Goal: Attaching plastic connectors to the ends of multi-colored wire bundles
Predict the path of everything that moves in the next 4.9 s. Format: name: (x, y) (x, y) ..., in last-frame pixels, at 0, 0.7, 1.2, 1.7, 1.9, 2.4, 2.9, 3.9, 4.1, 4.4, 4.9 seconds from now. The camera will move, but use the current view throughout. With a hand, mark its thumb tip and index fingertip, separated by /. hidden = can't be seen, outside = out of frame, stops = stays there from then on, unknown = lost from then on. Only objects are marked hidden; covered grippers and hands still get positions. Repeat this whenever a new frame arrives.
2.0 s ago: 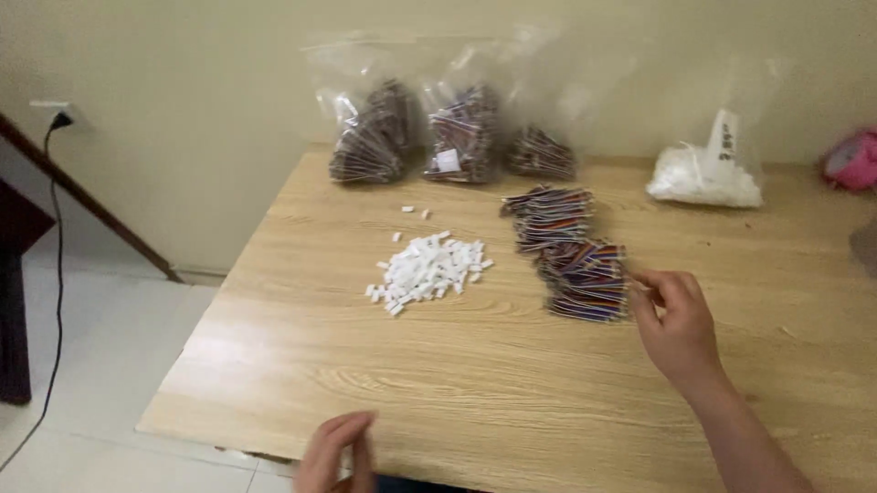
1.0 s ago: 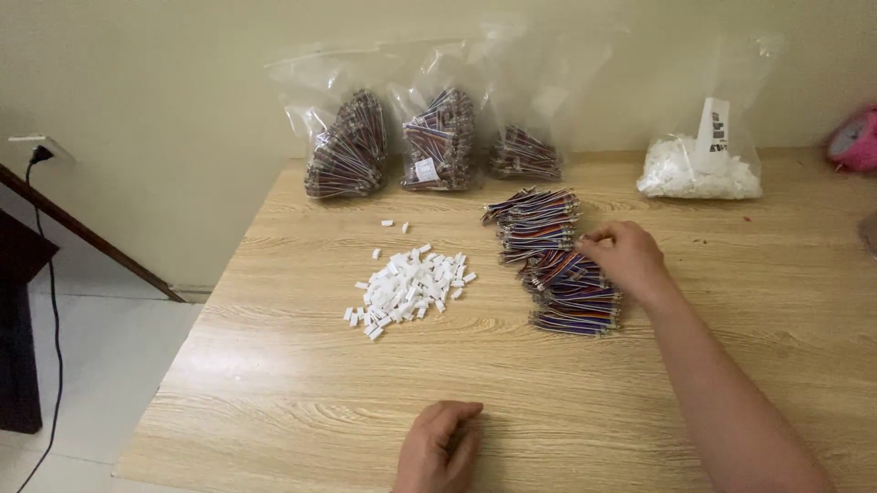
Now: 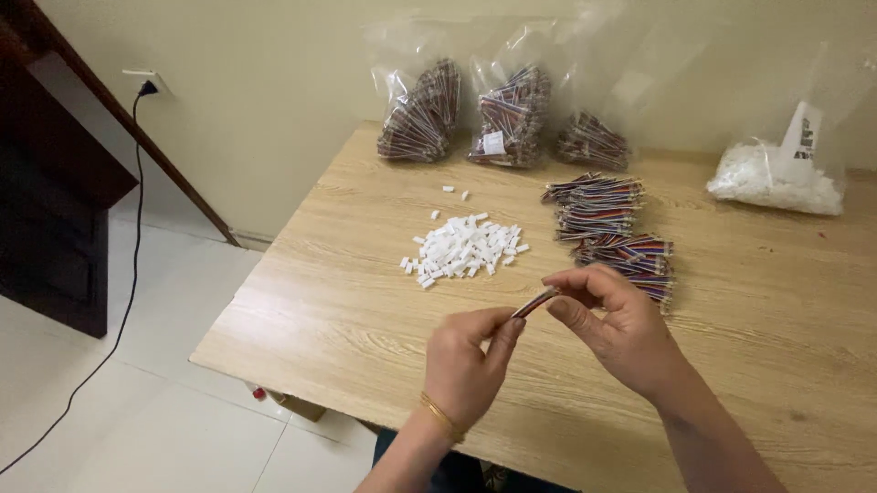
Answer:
multi-colored wire bundle: (529, 305) (533, 329) (544, 323) (526, 361) (528, 358) (553, 304) (567, 293) (550, 319) (551, 319) (556, 319) (553, 326)
left hand: (523, 322)/(525, 322) (530, 338)/(535, 340) (518, 345)/(519, 349) (520, 360)/(515, 368) (513, 356)/(510, 360) (509, 273)/(502, 266) (521, 272)/(518, 267) (512, 320)/(512, 301) (521, 324)/(524, 301) (519, 322)/(521, 300) (516, 317)/(521, 301)
right hand: (554, 303)/(547, 288) (553, 314)/(553, 330) (574, 313)/(573, 324) (526, 358)/(530, 360) (529, 353)/(537, 359) (548, 300)/(545, 310) (562, 290)/(558, 297) (542, 314)/(538, 323) (546, 315)/(543, 323) (547, 313)/(543, 322) (552, 325)/(549, 333)

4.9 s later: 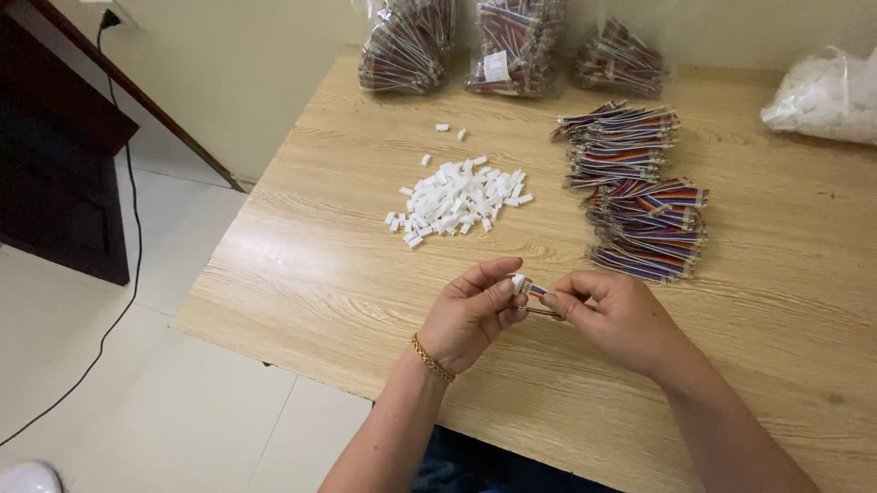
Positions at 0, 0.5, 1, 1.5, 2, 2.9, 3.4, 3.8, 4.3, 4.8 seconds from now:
white plastic connector: (519, 283) (522, 283) (523, 287) (524, 286) (527, 287) (529, 288) (531, 294) stops
left hand: (510, 286)/(517, 267) (513, 287)/(519, 269) (515, 289)/(521, 273) (517, 290)/(522, 273) (521, 293)/(524, 277) (528, 292)/(530, 278) stops
right hand: (550, 297)/(546, 306) (552, 296)/(549, 308) (551, 298)/(550, 309) (552, 297)/(550, 309) (554, 297)/(552, 309) (557, 293)/(562, 306) (557, 295)/(559, 306) (557, 297)/(560, 309) stops

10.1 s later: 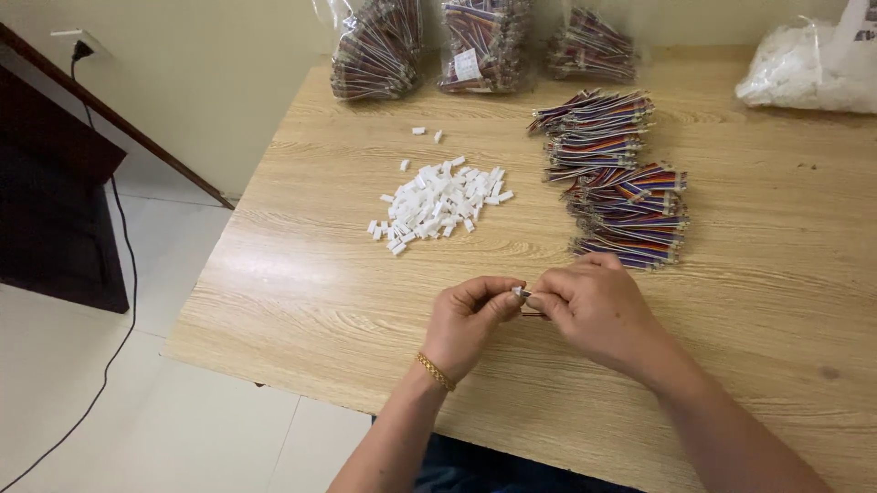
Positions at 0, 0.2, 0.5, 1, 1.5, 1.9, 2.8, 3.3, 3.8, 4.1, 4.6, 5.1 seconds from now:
multi-colored wire bundle: (540, 301) (539, 301) (537, 302) (521, 303) (505, 309) (507, 340) (551, 330) (595, 262) (583, 224) (580, 242) (581, 261) (588, 269)
white plastic connector: (518, 292) (520, 294) (517, 296) (500, 293) (487, 299) (490, 324) (505, 310) (571, 244) (561, 209) (559, 229) (565, 249) (568, 255)
left hand: (516, 295)/(518, 285) (523, 301)/(523, 287) (519, 301)/(521, 289) (501, 301)/(504, 288) (489, 305)/(492, 285) (496, 331)/(499, 314) (509, 325)/(513, 322) (565, 264)/(568, 265) (556, 226)/(564, 230) (558, 237)/(561, 245) (561, 250)/(565, 246) (567, 254)/(576, 246)
right hand: (536, 296)/(545, 308) (537, 296)/(548, 306) (534, 298)/(545, 309) (518, 298)/(523, 312) (501, 304)/(518, 318) (498, 334)/(521, 351) (542, 349)/(542, 367) (577, 270)/(579, 272) (574, 229)/(570, 231) (567, 241)/(569, 247) (570, 264)/(568, 270) (575, 275)/(578, 280)

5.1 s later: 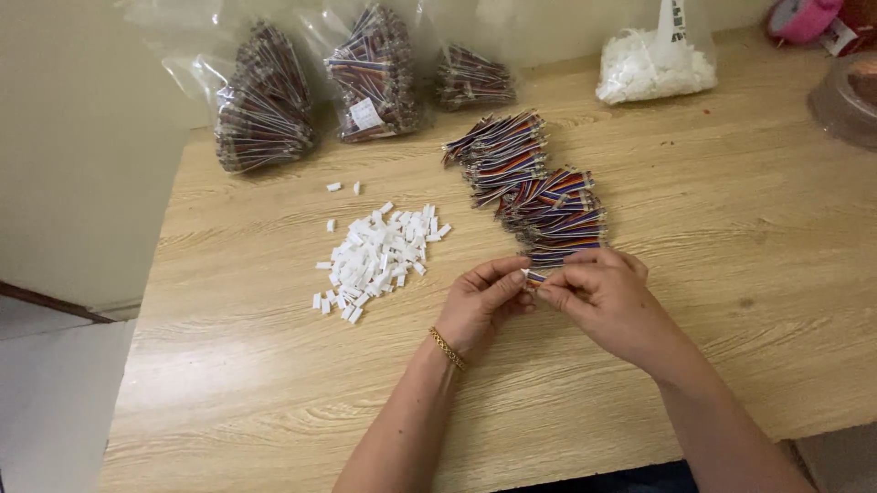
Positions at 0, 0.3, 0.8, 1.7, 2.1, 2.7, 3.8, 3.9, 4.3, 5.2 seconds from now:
multi-colored wire bundle: (548, 282) (549, 283) (546, 284) (550, 282) (557, 286) (555, 299) (550, 291) (545, 288) (531, 286) (527, 265)
white plastic connector: (525, 274) (523, 276) (523, 278) (528, 278) (533, 281) (525, 295) (517, 289) (513, 286) (507, 289) (504, 270)
left hand: (525, 274)/(527, 263) (522, 275)/(527, 264) (522, 278)/(527, 267) (529, 282)/(529, 268) (532, 288)/(534, 274) (525, 301)/(526, 283) (518, 295)/(518, 277) (514, 293)/(515, 276) (509, 293)/(508, 274) (504, 276)/(503, 257)
right hand: (541, 292)/(544, 296) (540, 289)/(547, 292) (542, 290)/(547, 296) (546, 286)/(550, 294) (552, 289)/(558, 300) (550, 305)/(557, 315) (549, 294)/(554, 308) (543, 293)/(548, 305) (532, 292)/(538, 296) (527, 271)/(536, 274)

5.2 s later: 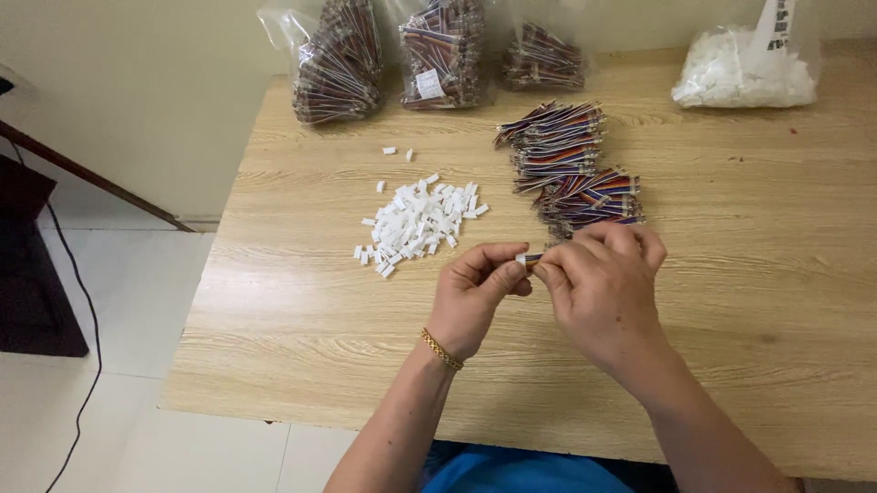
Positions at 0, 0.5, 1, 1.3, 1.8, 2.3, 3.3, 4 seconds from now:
multi-colored wire bundle: (541, 259) (537, 267) (546, 255) (541, 262) (527, 274) (525, 307) (528, 306) (532, 316)
white plastic connector: (521, 259) (518, 264) (514, 257) (519, 263) (509, 273) (489, 307) hidden hidden
multi-colored wire bundle: hidden hidden hidden hidden hidden (595, 187) (585, 168) (531, 267)
left hand: (519, 264)/(522, 247) (517, 269)/(521, 254) (513, 264)/(517, 246) (520, 271)/(522, 252) (510, 280)/(512, 261) (489, 313)/(491, 302) (495, 312)/(497, 296) (532, 280)/(526, 245)
right hand: (539, 264)/(547, 269) (537, 270)/(544, 275) (545, 270)/(550, 270) (538, 269)/(545, 278) (524, 281)/(533, 285) (622, 189)/(618, 184) (627, 161)/(634, 175) (576, 264)/(580, 258)

